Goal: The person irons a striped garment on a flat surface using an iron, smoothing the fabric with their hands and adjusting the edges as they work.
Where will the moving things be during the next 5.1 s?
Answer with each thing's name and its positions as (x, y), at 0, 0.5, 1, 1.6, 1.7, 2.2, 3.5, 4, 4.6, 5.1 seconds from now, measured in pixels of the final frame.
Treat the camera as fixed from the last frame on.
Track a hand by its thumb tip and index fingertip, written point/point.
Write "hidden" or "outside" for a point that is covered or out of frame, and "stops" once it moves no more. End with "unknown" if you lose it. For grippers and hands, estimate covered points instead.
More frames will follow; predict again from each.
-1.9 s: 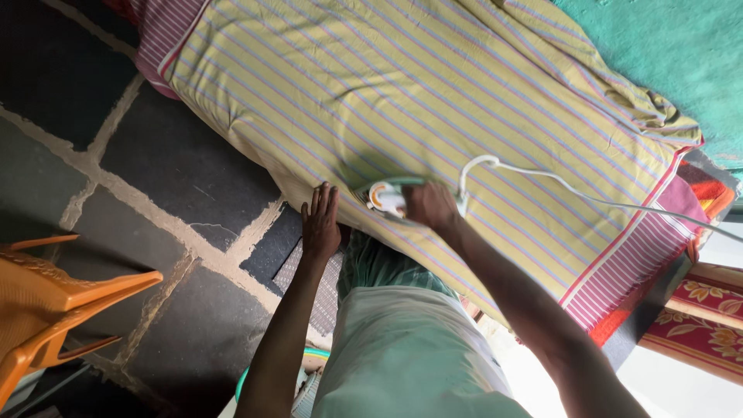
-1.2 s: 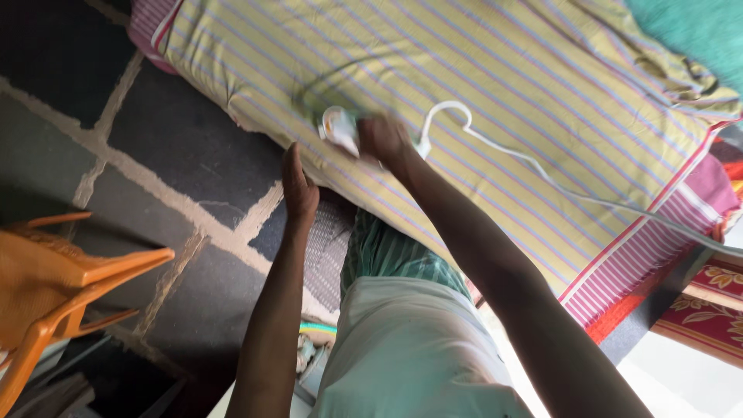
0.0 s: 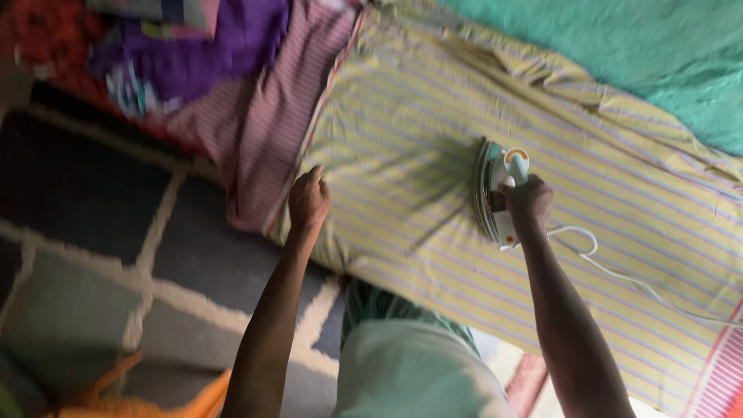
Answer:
white and teal electric iron: (504, 192) (502, 164) (508, 155) (415, 166) (399, 173) (379, 188) (349, 194) (257, 235) (244, 234) (255, 214)
yellow striped garment with maroon borders: (534, 203) (529, 192) (537, 184) (500, 169) (496, 173) (488, 183) (475, 198) (437, 210) (427, 211) (425, 211)
left hand: (322, 177)/(319, 164) (328, 97)/(319, 88) (329, 75)/(326, 75) (334, 83)/(323, 83) (334, 85)/(322, 86) (328, 78)/(322, 78) (302, 135)/(296, 132) (290, 158)/(282, 152) (285, 146)/(278, 144) (284, 145)/(277, 145)
right hand: (499, 186)/(518, 183) (501, 159)/(522, 153) (510, 149)/(530, 147) (416, 160)/(428, 173) (400, 165)/(413, 177) (377, 182)/(390, 195) (339, 192)/(355, 200) (245, 238)/(265, 247) (229, 236)/(248, 245) (239, 213)/(254, 226)

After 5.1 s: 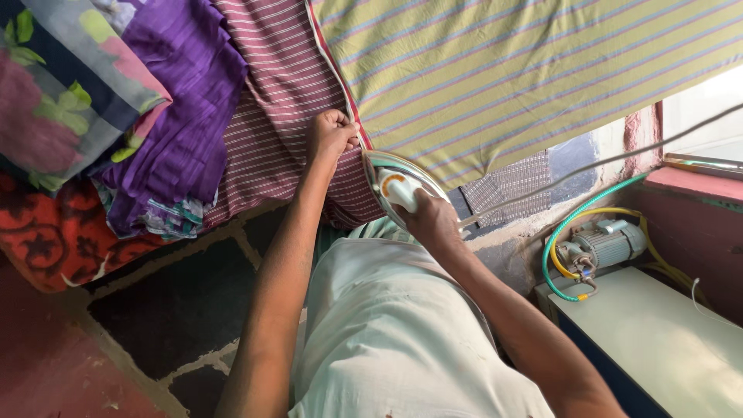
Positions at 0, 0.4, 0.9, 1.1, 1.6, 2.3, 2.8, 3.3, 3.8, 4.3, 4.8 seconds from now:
white and teal electric iron: (405, 194) (402, 183) (397, 170) (395, 167) (386, 141) (376, 119) (373, 94) (364, 77) (351, 58) (349, 43) (334, 4)
yellow striped garment with maroon borders: (540, 35) (543, 19) (536, 10) (536, 5) outside outside outside outside outside outside outside
left hand: (357, 123)/(354, 128) (353, 112)/(353, 116) (348, 91)/(341, 88) (340, 69)/(329, 63) (321, 44)/(313, 24) (320, 31)/(305, 16) (311, 8)/outside outside/(309, 3) outside outside outside
right hand: (395, 205)/(413, 203) (390, 196)/(411, 196) (385, 180)/(407, 180) (384, 175)/(406, 176) (375, 153)/(396, 151) (364, 126)/(386, 127) (363, 101)/(383, 102) (352, 84)/(371, 86) (341, 63)/(362, 67) (337, 50)/(358, 54) (320, 12)/(343, 17)

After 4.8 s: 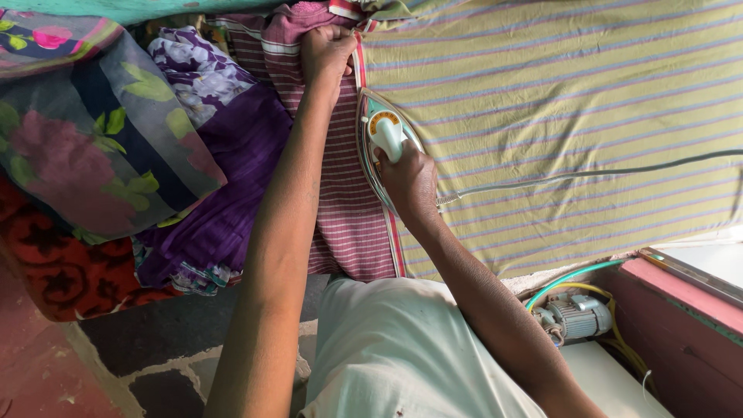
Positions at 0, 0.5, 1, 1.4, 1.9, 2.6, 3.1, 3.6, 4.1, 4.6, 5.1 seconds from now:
white and teal electric iron: (390, 143) (385, 125) (381, 109) (383, 108) (382, 86) (397, 106) (398, 104) (403, 128) (417, 209) (390, 101) (401, 188)
yellow striped garment with maroon borders: (557, 128) (554, 122) (554, 120) (583, 136) stops
left hand: (355, 37)/(357, 40) (358, 35)/(344, 25) (353, 25)/(346, 16) (328, 68)/(326, 72) (417, 239)/(405, 204) (420, 261)/(413, 222) (413, 254)/(414, 227) (405, 253)/(411, 228) (408, 285)/(418, 262) (408, 284)/(417, 258) (398, 285)/(411, 264)
right hand: (375, 149)/(395, 153) (370, 133)/(391, 139) (366, 102)/(384, 103) (368, 98)/(384, 101) (371, 75)/(387, 72) (389, 90)/(405, 89) (389, 87)/(407, 88) (388, 115)/(409, 112) (409, 199)/(423, 198) (379, 81)/(400, 81) (394, 179)/(412, 178)

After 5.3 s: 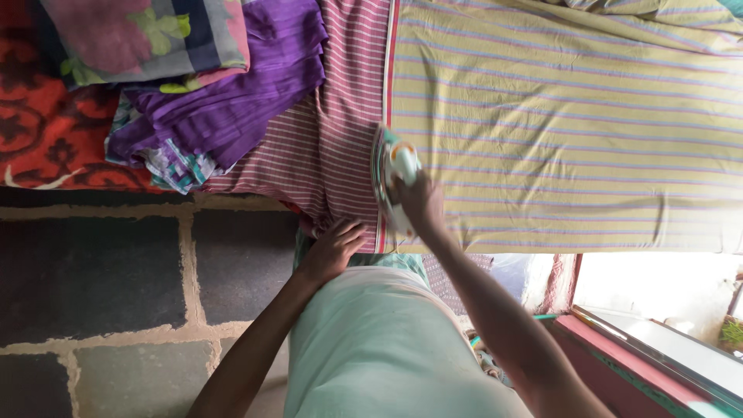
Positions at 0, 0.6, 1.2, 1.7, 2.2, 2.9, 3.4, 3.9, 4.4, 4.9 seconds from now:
white and teal electric iron: (398, 180) (373, 128) (387, 159) (395, 213) (385, 202) (389, 232) (439, 173) (482, 90) (466, 121) (468, 44)
yellow striped garment with maroon borders: (551, 116) (551, 116) (551, 116) (551, 116) (551, 116) (551, 116) (549, 138) (569, 105) stops
left hand: (353, 247)/(366, 236) (339, 221)/(348, 214) (321, 210)/(328, 203) (381, 133)/(391, 110) (378, 126)/(381, 94) (378, 115)/(381, 85) (380, 84)/(367, 74) (406, 100)/(414, 66) (407, 62)/(397, 33) (410, 60)/(401, 33)
right hand: (394, 175)/(408, 179) (369, 122)/(389, 113) (387, 153)/(399, 148) (390, 219)/(404, 221) (379, 204)/(393, 205) (375, 236)/(392, 242) (437, 168)/(448, 170) (485, 72)/(496, 85) (467, 107)/(473, 115) (466, 25)/(475, 34)

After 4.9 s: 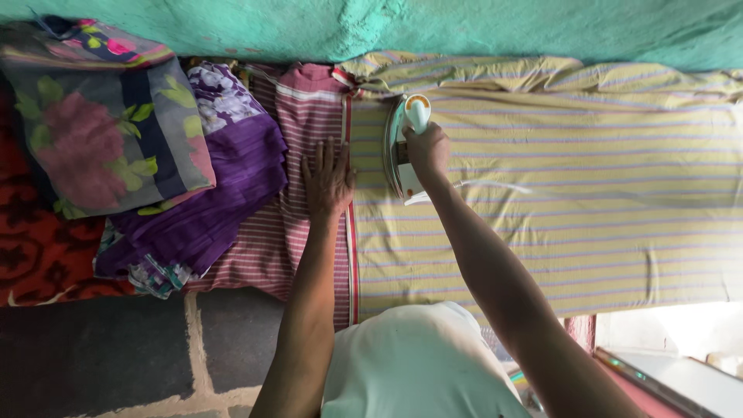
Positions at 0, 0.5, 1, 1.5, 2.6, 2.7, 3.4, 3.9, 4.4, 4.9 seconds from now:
white and teal electric iron: (411, 145) (408, 170) (387, 123) (399, 119) (461, 131) (458, 130) (477, 216) (521, 183) (525, 213) (534, 189)
left hand: (355, 167)/(344, 143) (354, 165)/(343, 141) (354, 171)/(344, 145) (354, 170)/(342, 143) (352, 168)/(342, 141) (356, 169)/(351, 142) (398, 144)/(396, 116) (398, 140)/(396, 111) (399, 140)/(398, 111) (427, 206)/(439, 191)
right hand: (405, 130)/(418, 134) (402, 159)/(413, 157) (385, 120)/(390, 105) (400, 120)/(404, 103) (455, 123)/(467, 112) (461, 121)/(474, 111) (482, 222)/(497, 213) (526, 174)/(546, 178) (526, 206)/(542, 215) (535, 183)/(551, 190)

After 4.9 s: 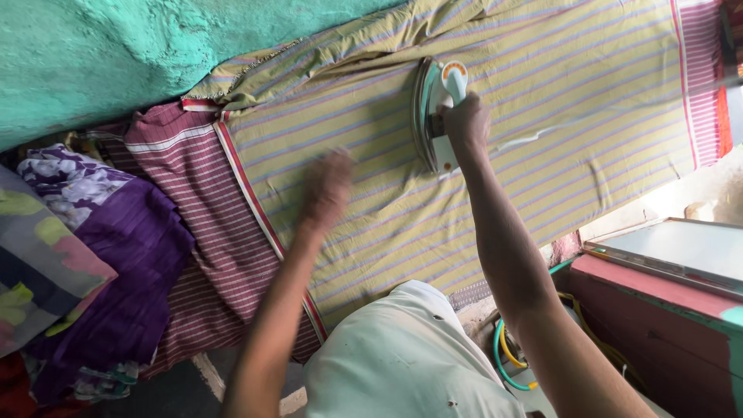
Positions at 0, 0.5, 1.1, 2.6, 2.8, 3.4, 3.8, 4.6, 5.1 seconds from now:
white and teal electric iron: (442, 116) (427, 234) (389, 161) (440, 132) (441, 129) (437, 109) (430, 152) (422, 107) (464, 188)
left hand: (345, 180)/(350, 160) (311, 177)/(291, 151) (296, 205)/(276, 182) (286, 200)/(269, 177) (286, 202)/(270, 178) (286, 200)/(268, 178) stops
right hand: (440, 111)/(459, 110) (425, 235)/(439, 221) (392, 164)/(404, 153) (442, 110)/(442, 125) (442, 110)/(444, 126) (438, 91)/(442, 103) (430, 147)/(436, 138) (430, 109)/(437, 98) (463, 176)/(477, 170)

